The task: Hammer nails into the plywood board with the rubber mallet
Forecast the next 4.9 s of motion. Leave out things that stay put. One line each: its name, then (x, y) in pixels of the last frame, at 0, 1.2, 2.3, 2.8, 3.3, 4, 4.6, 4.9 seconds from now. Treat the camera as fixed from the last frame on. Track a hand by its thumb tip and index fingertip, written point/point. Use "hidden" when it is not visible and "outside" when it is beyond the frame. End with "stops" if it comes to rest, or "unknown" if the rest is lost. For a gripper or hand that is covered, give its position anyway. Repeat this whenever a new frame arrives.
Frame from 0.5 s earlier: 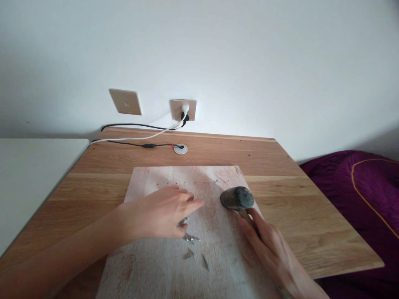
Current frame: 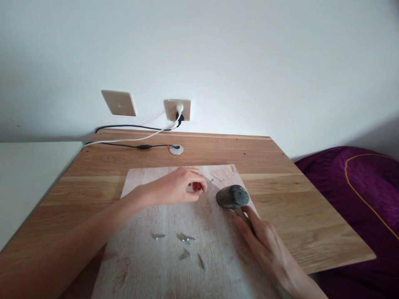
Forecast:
rubber mallet: (236, 202) (236, 202) (222, 176) (224, 173) (223, 174) (216, 182) (222, 176) (212, 183)
small metal nail: (198, 189) (203, 180) (200, 179) stops
left hand: (196, 192)/(203, 197) (200, 181)/(204, 183) (201, 183)/(207, 169) (200, 183)/(208, 170) stops
right hand: (238, 219)/(232, 209) (237, 216)/(232, 214) (221, 190)/(221, 193) (223, 188)/(222, 189) (221, 189)/(222, 192) (218, 194)/(219, 197) (222, 191)/(222, 192) (216, 194)/(216, 198)

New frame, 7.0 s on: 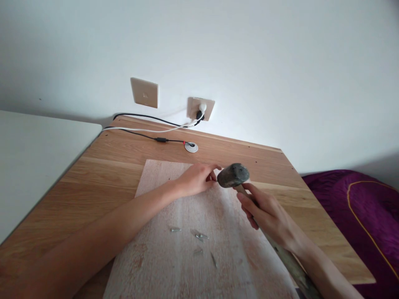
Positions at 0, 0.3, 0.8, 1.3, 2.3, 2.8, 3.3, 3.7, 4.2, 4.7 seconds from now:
rubber mallet: (236, 181) (266, 192) (252, 211) (248, 214) (249, 213) (248, 213) (248, 213) (248, 213) (248, 214) (243, 197)
small metal nail: (198, 235) (198, 235) (198, 235) (198, 235) (210, 192) (204, 174) (205, 176) stops
left hand: (213, 182)/(222, 173) (212, 182)/(221, 173) (211, 182)/(222, 174) (212, 182)/(222, 173) (203, 194)/(206, 200) (202, 177)/(208, 179) (201, 179)/(207, 182) (203, 179)/(208, 183) (202, 180)/(211, 177) (203, 181)/(213, 173)
right hand: (238, 193)/(236, 196) (255, 199)/(256, 213) (248, 219)/(254, 236) (245, 220)/(246, 234) (245, 221)/(246, 234) (245, 221)/(244, 231) (245, 222)/(246, 234) (245, 222)/(242, 230) (245, 221)/(241, 229) (240, 206)/(246, 219)

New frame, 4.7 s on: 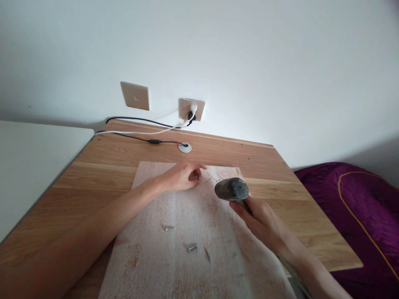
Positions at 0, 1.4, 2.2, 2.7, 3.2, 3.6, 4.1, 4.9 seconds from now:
rubber mallet: (234, 194) (218, 177) (213, 179) (217, 187) (224, 198) stops
left hand: (197, 180)/(206, 172) (196, 179)/(207, 169) (197, 179)/(208, 170) (195, 180)/(209, 167) (197, 181)/(207, 168) (193, 257)/(188, 241) (193, 254)/(188, 246) (191, 246)/(189, 254)
right hand: (231, 202)/(237, 214) (214, 184)/(215, 192) (213, 186)/(214, 194) (217, 196)/(220, 204) (225, 211)/(225, 214) (225, 210)/(224, 216) stops

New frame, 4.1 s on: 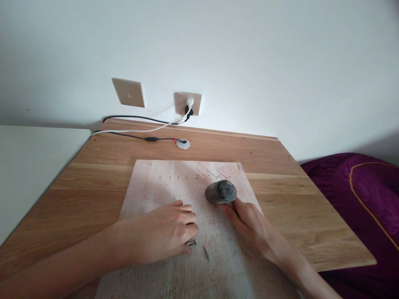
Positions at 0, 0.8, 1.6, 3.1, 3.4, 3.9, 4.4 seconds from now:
small metal nail: (191, 243) hidden (183, 181) (186, 183) stops
left hand: (191, 252)/(185, 245) (188, 245)/(187, 253) (181, 184)/(187, 186) (184, 183)/(192, 185) (186, 183)/(191, 186) stops

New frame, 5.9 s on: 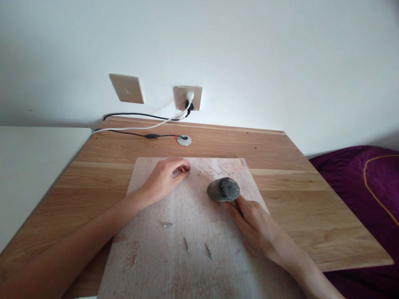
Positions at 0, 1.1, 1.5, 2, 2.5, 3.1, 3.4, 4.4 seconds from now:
rubber mallet: (226, 193) (226, 193) (225, 184) (205, 167) (204, 169) (201, 174) stops
left hand: (187, 172)/(187, 174) (185, 172)/(190, 170) (185, 174)/(191, 166) (185, 172)/(194, 160) (186, 172)/(195, 154) stops
right hand: (225, 204)/(227, 212) (225, 202)/(228, 212) (223, 193)/(231, 205) (203, 177)/(208, 185) (202, 177)/(205, 185) (201, 181)/(202, 186) (201, 184)/(203, 190) (203, 186)/(203, 190)

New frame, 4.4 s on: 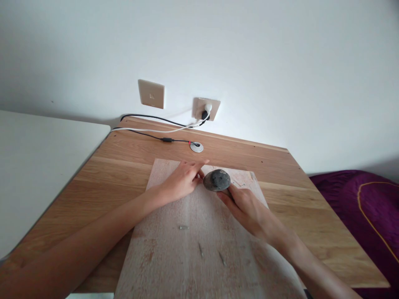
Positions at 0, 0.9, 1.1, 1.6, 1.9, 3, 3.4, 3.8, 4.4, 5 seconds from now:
rubber mallet: (219, 183) (228, 199) stops
small metal nail: (183, 228) (183, 228) (183, 228) (176, 203) (177, 203) (194, 175) stops
left hand: (199, 178)/(212, 163) (200, 190)/(202, 178) (181, 243)/(184, 222) (172, 206)/(174, 211) (171, 204)/(174, 210) (196, 177)/(197, 178) (197, 177)/(195, 178) (195, 177)/(195, 178) stops
right hand: (220, 192)/(218, 196) (228, 208)/(230, 217) (229, 208)/(233, 219) stops

